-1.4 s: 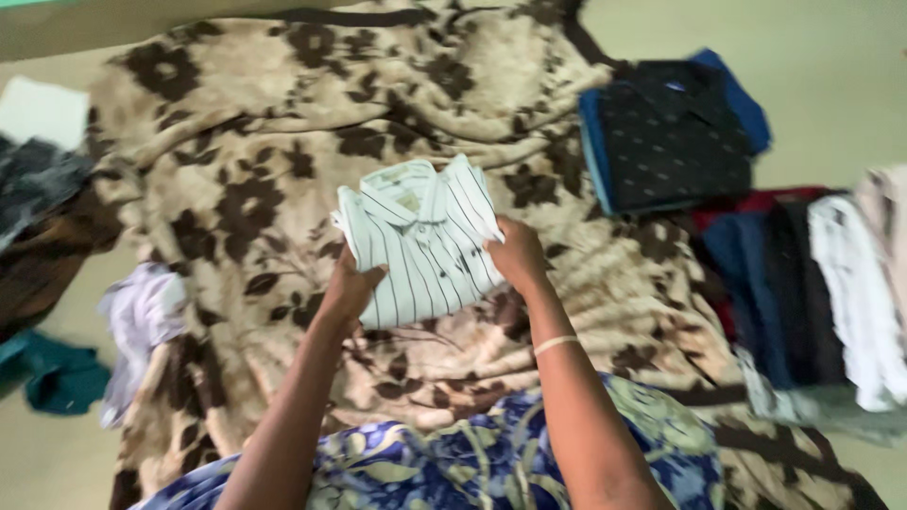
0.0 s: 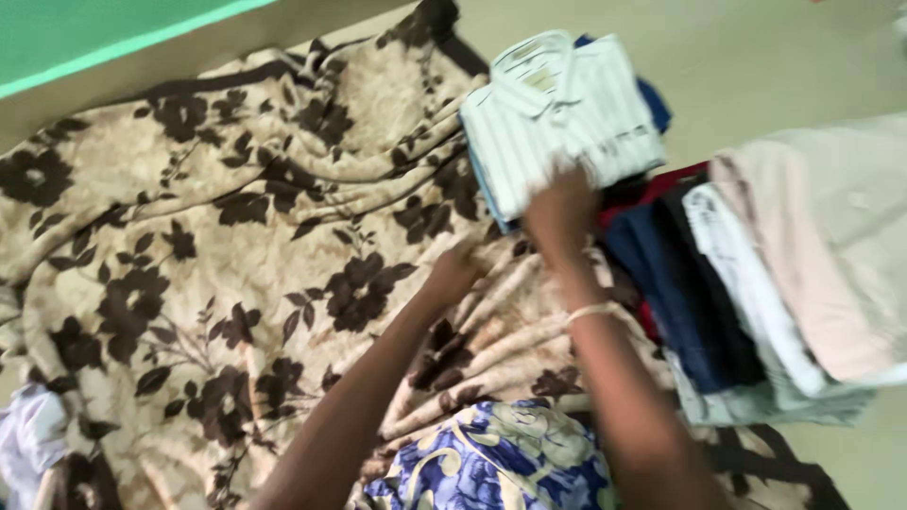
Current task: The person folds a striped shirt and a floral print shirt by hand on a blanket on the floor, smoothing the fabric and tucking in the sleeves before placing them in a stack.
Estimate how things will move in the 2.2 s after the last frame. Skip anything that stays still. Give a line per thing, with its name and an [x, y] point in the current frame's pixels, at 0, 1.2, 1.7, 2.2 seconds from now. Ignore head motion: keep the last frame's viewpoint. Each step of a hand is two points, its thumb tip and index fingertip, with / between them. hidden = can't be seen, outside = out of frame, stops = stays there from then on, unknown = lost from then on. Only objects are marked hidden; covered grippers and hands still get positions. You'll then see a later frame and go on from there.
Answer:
left hand: [486, 262]/[483, 246] outside outside outside
right hand: [527, 188]/[559, 160] [338, 447]/[328, 345] [332, 454]/[326, 351] [326, 453]/[328, 351]

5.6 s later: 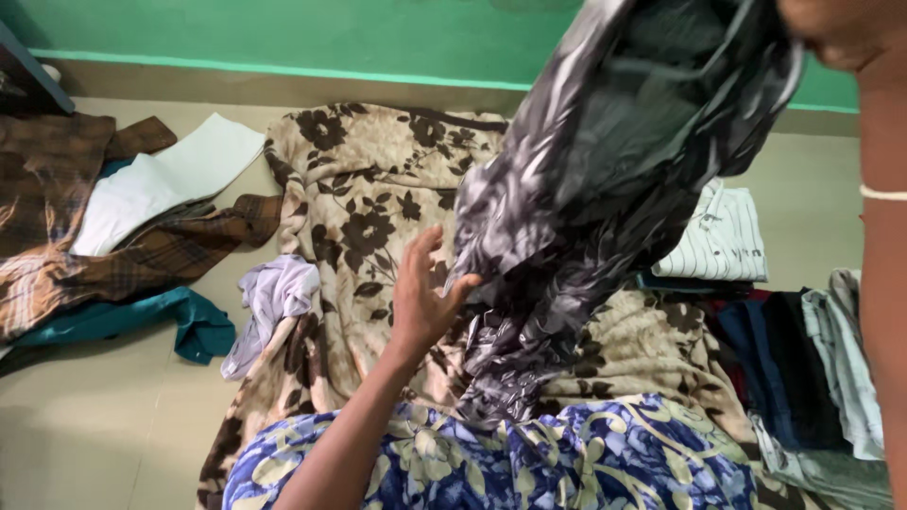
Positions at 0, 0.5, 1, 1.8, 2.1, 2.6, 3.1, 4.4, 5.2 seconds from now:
black and grey floral print shirt: hidden [460, 256] [466, 282] [528, 90] [497, 190] [465, 225] [460, 221] [462, 211] [459, 212]
left hand: [483, 279]/[437, 226] [380, 220]/[382, 209] [382, 219]/[373, 214] outside [421, 182]/[419, 190] [441, 270]/[437, 262] [444, 289]/[436, 278] [475, 274]/[478, 257] [480, 276]/[482, 257]

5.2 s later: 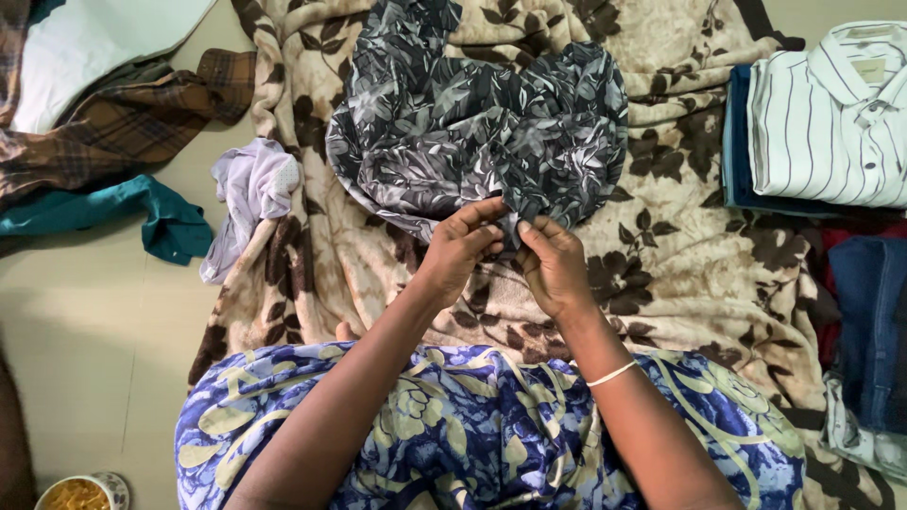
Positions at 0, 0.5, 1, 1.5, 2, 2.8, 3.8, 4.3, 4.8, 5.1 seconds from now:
left hand: [497, 230]/[503, 202] [498, 239]/[493, 203] [459, 227]/[465, 227] [464, 276]/[469, 270] [448, 228]/[451, 223] [482, 247]/[483, 242] [485, 238]/[481, 238] [481, 236]/[471, 226] [465, 260]/[461, 265] [454, 206]/[458, 210]
right hand: [525, 226]/[524, 224] [548, 213]/[542, 206] [561, 206]/[559, 202] [556, 209]/[561, 212] [542, 223]/[543, 225] [490, 253]/[495, 251] [487, 251]/[495, 255] [494, 250]/[492, 250] [504, 240]/[509, 216] [510, 232]/[517, 194]

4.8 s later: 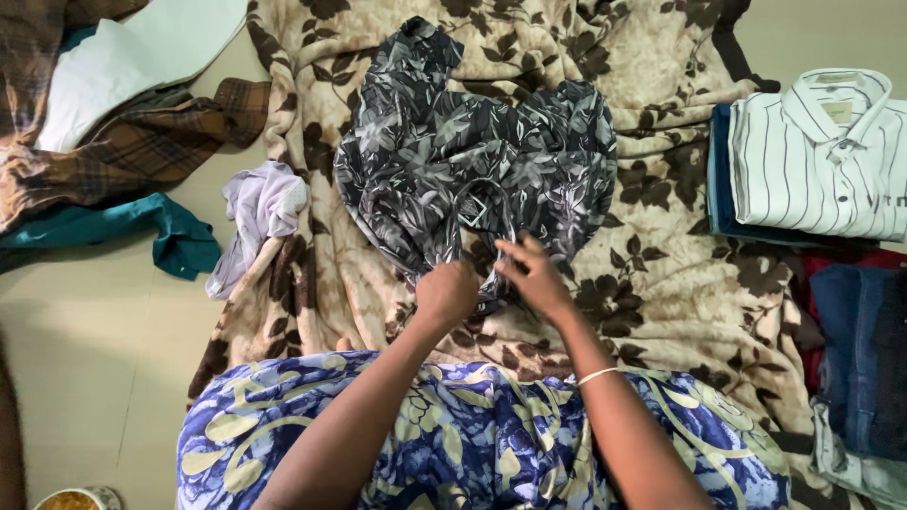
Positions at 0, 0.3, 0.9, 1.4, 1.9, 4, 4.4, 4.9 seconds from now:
black and grey floral print shirt: [475, 167] [477, 172] [492, 164] [545, 78] [500, 239] [490, 103] [471, 112] [460, 111]
left hand: [468, 280]/[464, 286] [458, 228]/[462, 232] [416, 164]/[428, 150] outside unknown
right hand: [505, 261]/[510, 240] [510, 253]/[517, 218] [575, 235]/[595, 181] outside outside [552, 269]/[555, 241] [541, 280]/[538, 246] [525, 294]/[538, 238]

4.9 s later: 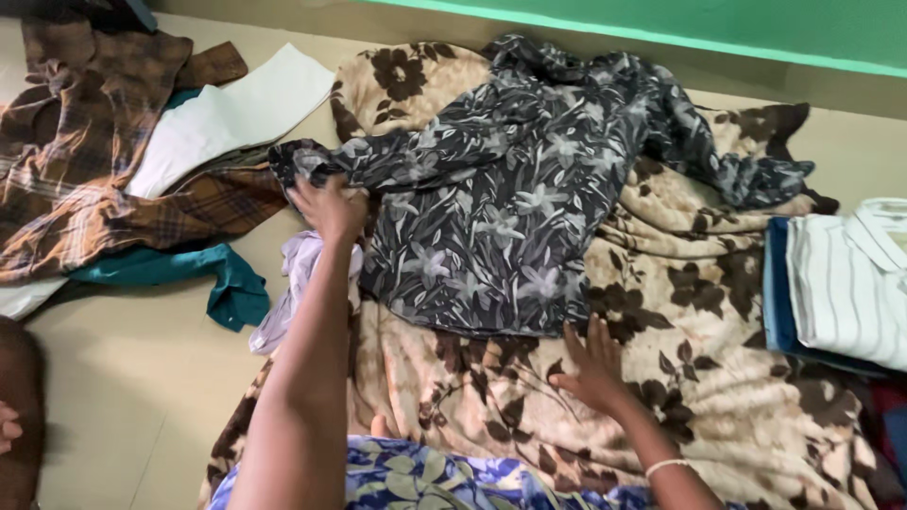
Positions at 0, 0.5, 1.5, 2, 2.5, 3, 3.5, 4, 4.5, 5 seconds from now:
left hand: [360, 199]/[352, 186] [420, 319]/[413, 307] [494, 283]/[482, 289] [448, 257]/[442, 251] [421, 166]/[438, 164] [517, 216]/[493, 182] [508, 251]/[485, 205] [295, 152]/[283, 155] [387, 310]/[400, 292] [407, 233]/[405, 229]

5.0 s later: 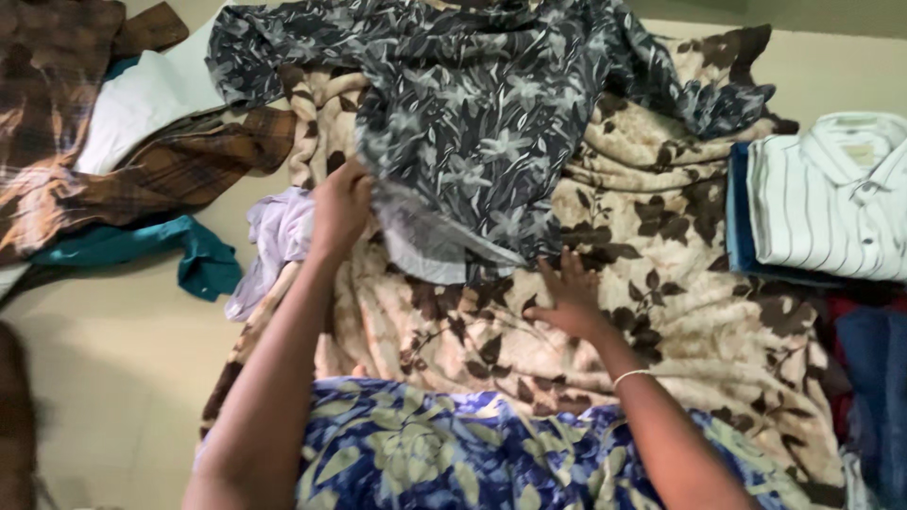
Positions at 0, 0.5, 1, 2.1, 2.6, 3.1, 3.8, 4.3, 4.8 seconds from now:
black and grey floral print shirt: [475, 127] [487, 102] [498, 113] [608, 269] outside [554, 143] [529, 146] [524, 157] [526, 146]
left hand: [366, 183]/[365, 179] [397, 155]/[406, 137] [324, 140]/[331, 120] [308, 116]/[340, 111] outside [377, 224]/[397, 207] [478, 304]/[476, 300] [499, 321]/[495, 302] [488, 300]/[489, 293]
right hand: [527, 316]/[545, 258] [470, 241]/[493, 189] [657, 237]/[662, 231] outside outside [721, 271]/[725, 249] [602, 308]/[604, 295] [516, 362]/[509, 348] [538, 325]/[526, 313]

